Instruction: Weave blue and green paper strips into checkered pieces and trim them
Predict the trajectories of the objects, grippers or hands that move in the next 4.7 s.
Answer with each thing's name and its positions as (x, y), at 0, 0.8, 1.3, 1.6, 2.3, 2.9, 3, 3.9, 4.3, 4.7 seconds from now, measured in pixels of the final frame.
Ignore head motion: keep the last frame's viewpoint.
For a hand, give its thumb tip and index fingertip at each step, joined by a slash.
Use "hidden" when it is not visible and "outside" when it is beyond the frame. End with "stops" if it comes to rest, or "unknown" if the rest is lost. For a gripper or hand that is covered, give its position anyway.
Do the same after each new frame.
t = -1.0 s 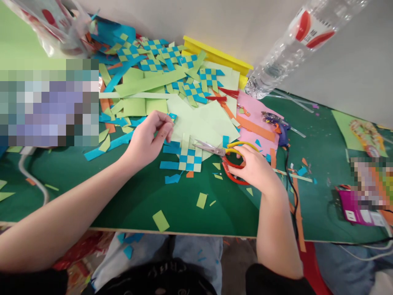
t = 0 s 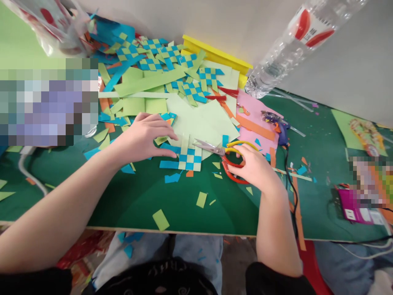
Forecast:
scissors with red and yellow handles: (223, 152) (223, 151) (224, 151) (231, 144) (236, 143) (239, 141) stops
small blue and green woven paper piece: (187, 157) (187, 157) (187, 157) (187, 157) (187, 157) (187, 157) (187, 157) (202, 138) (208, 126) (187, 133)
left hand: (177, 156)/(176, 143) (165, 122)/(164, 124) (182, 147)/(184, 133) (187, 164)/(187, 133) (188, 166)/(187, 133) (190, 167)/(192, 134) (191, 167)/(193, 134) (166, 120)/(164, 105) (187, 142)/(191, 137) (190, 145)/(190, 142)
right hand: (228, 164)/(228, 152) (228, 164)/(229, 153) (230, 164)/(231, 151) (236, 156)/(239, 143) (239, 155)/(243, 143) (218, 157)/(212, 155) (204, 161)/(205, 157) (216, 149)/(221, 140) (214, 144)/(220, 144) (194, 154)/(199, 152)

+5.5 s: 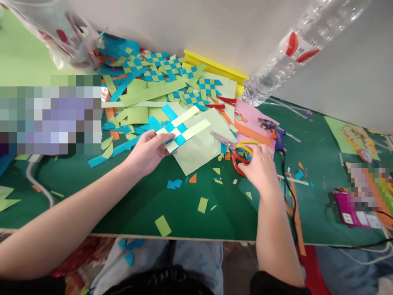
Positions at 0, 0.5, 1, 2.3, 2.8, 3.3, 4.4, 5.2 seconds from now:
scissors with red and yellow handles: (234, 147) (239, 139) (213, 152) (211, 153) (225, 147) (234, 141) (209, 156) (209, 156)
small blue and green woven paper piece: (174, 133) (166, 136) (177, 142) (180, 143) (177, 141) (175, 141) (173, 145) (174, 146)
left hand: (175, 132)/(170, 137) (174, 131)/(170, 134) (184, 142)/(181, 145) (186, 146)/(185, 143) (184, 142)/(180, 139) (180, 140)/(174, 136) (181, 142)/(171, 140) (183, 145)/(172, 140)
right hand: (243, 161)/(244, 146) (236, 153)/(246, 141) (210, 164)/(224, 148) (210, 163)/(222, 154) (218, 161)/(229, 153) (226, 156)/(234, 145) (210, 168)/(219, 152) (209, 170)/(219, 154)

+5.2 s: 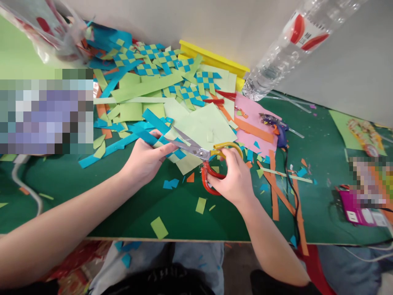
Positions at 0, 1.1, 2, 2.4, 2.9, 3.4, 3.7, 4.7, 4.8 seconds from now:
scissors with red and yellow handles: (206, 155) (206, 155) (205, 156) (205, 157) (205, 157) (211, 154) (231, 142) stops
left hand: (178, 143)/(167, 137) (178, 142)/(166, 139) (181, 146)/(173, 142) (180, 146)/(167, 140) (183, 150)/(179, 144) (182, 146)/(172, 143) (182, 145)/(171, 139) stops
right hand: (208, 169)/(217, 152) (210, 170)/(216, 151) (203, 173)/(215, 154) (206, 172)/(217, 156) (202, 172)/(215, 155) (210, 169)/(221, 158) (221, 160)/(233, 150) stops

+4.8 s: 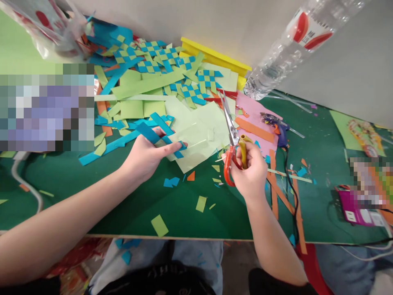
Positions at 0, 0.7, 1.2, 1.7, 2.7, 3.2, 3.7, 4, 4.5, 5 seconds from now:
scissors with red and yellow handles: (235, 139) (234, 139) (241, 140) (212, 152) (212, 153) (213, 154) stops
small blue and green woven paper piece: (172, 143) (174, 142) (179, 137) (176, 133) (178, 136) (180, 139) stops
left hand: (181, 143)/(175, 138) (183, 147)/(173, 127) (181, 141)/(176, 135) (175, 134)/(171, 126) (177, 134)/(174, 135) (177, 137)/(169, 136) (180, 141)/(175, 139) (179, 137)/(175, 139) (180, 142)/(171, 137) (180, 144)/(169, 139)
right hand: (223, 156)/(236, 148) (224, 156)/(235, 149) (226, 157)/(239, 146) (215, 166)/(223, 148) (218, 167)/(223, 149) (220, 168)/(222, 150) (220, 169)/(222, 154) (221, 169)/(223, 153) (220, 169)/(222, 156) (221, 168)/(223, 157)

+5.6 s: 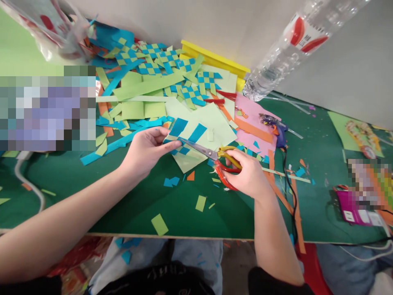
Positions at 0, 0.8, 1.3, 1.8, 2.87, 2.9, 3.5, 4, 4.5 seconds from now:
scissors with red and yellow handles: (214, 155) (215, 157) (215, 156) (239, 139) stops
small blue and green woven paper piece: (181, 141) (182, 143) (182, 143) (179, 139) (173, 141) (173, 141) (171, 140) (183, 151) (190, 149)
left hand: (181, 143)/(171, 138) (181, 145)/(170, 140) (181, 145)/(170, 140) (179, 139)/(172, 133) (179, 139)/(174, 130) (179, 140)/(174, 130) (173, 132)/(169, 129) (187, 146)/(175, 148) (188, 146)/(183, 141)
right hand: (220, 169)/(222, 157) (220, 170)/(221, 159) (219, 170)/(222, 157) (231, 155)/(240, 147) (238, 149)/(247, 133) (234, 150)/(244, 133) (181, 155)/(185, 144) (193, 153)/(193, 149) (201, 148)/(199, 151)

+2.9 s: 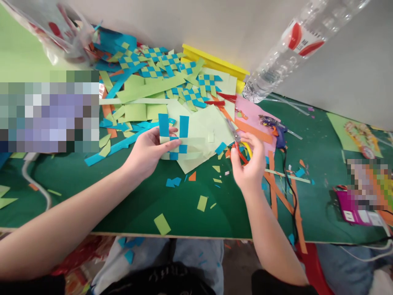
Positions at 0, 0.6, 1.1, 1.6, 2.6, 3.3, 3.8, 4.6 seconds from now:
small blue and green woven paper piece: (175, 143) (174, 141) (185, 152) (192, 150) (196, 143) (195, 139) (195, 148) (195, 158)
left hand: (182, 141)/(176, 132) (176, 133)/(171, 131) (189, 147)/(178, 149) (190, 147)/(185, 142) (189, 148)/(191, 156) (187, 150)/(183, 148) (166, 121)/(184, 136) (184, 144)/(174, 146)
right hand: (235, 150)/(244, 135) (184, 155)/(187, 145) (195, 154)/(195, 150) (203, 149)/(201, 152) (204, 154)/(200, 155) (204, 150)/(203, 148) (210, 146)/(208, 151) (207, 151)/(209, 158)

